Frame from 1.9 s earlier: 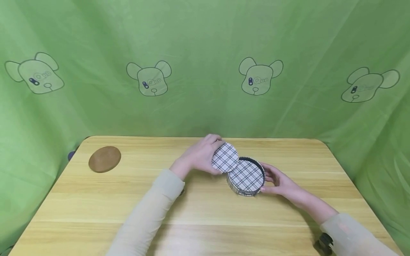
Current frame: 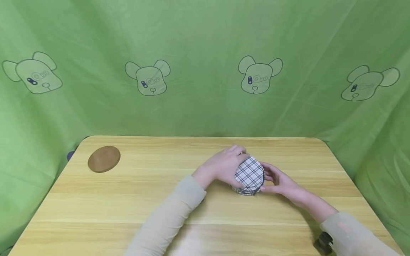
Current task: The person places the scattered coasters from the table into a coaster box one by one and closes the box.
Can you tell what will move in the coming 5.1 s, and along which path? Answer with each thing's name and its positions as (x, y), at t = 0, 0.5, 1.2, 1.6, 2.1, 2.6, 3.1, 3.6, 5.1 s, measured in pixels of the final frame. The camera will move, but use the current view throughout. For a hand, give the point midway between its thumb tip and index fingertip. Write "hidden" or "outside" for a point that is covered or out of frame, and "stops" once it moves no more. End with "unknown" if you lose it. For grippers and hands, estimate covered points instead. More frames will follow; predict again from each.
left hand: (256, 170) (257, 172) (257, 173) (257, 172) (257, 173) (257, 172) (253, 169) (247, 164) (208, 159)

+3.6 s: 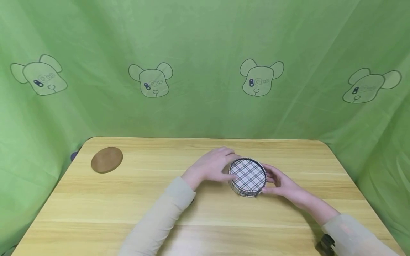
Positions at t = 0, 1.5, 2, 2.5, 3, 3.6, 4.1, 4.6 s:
left hand: (248, 166) (209, 160) (198, 159) (188, 159) (176, 158) (160, 159) (148, 159) (139, 160)

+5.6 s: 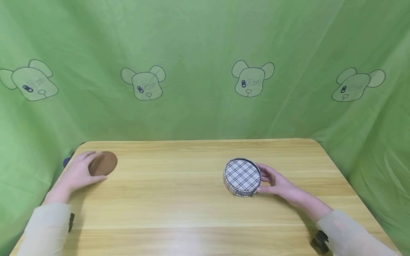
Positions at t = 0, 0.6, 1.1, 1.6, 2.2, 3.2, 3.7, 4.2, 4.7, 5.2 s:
round brown coaster: (102, 164) (101, 164) (102, 164) (104, 165) (107, 165) (133, 163) (144, 164) (153, 163) (162, 161) (173, 160)
left hand: (117, 165) (113, 164) (114, 165) (114, 165) (117, 166) (142, 163) (152, 163) (162, 162) (171, 160) (182, 160)

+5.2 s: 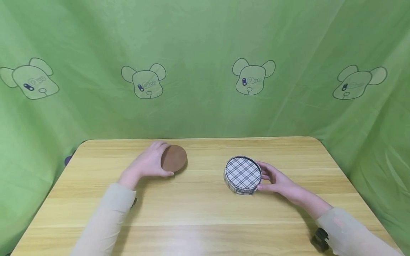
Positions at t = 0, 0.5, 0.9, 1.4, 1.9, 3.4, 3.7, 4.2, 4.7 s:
round brown coaster: (174, 159) (184, 159) (191, 159) (203, 160) (213, 162) (245, 169) (246, 171) stops
left hand: (182, 159) (192, 159) (200, 159) (210, 160) (221, 161) (252, 168) (253, 169) stops

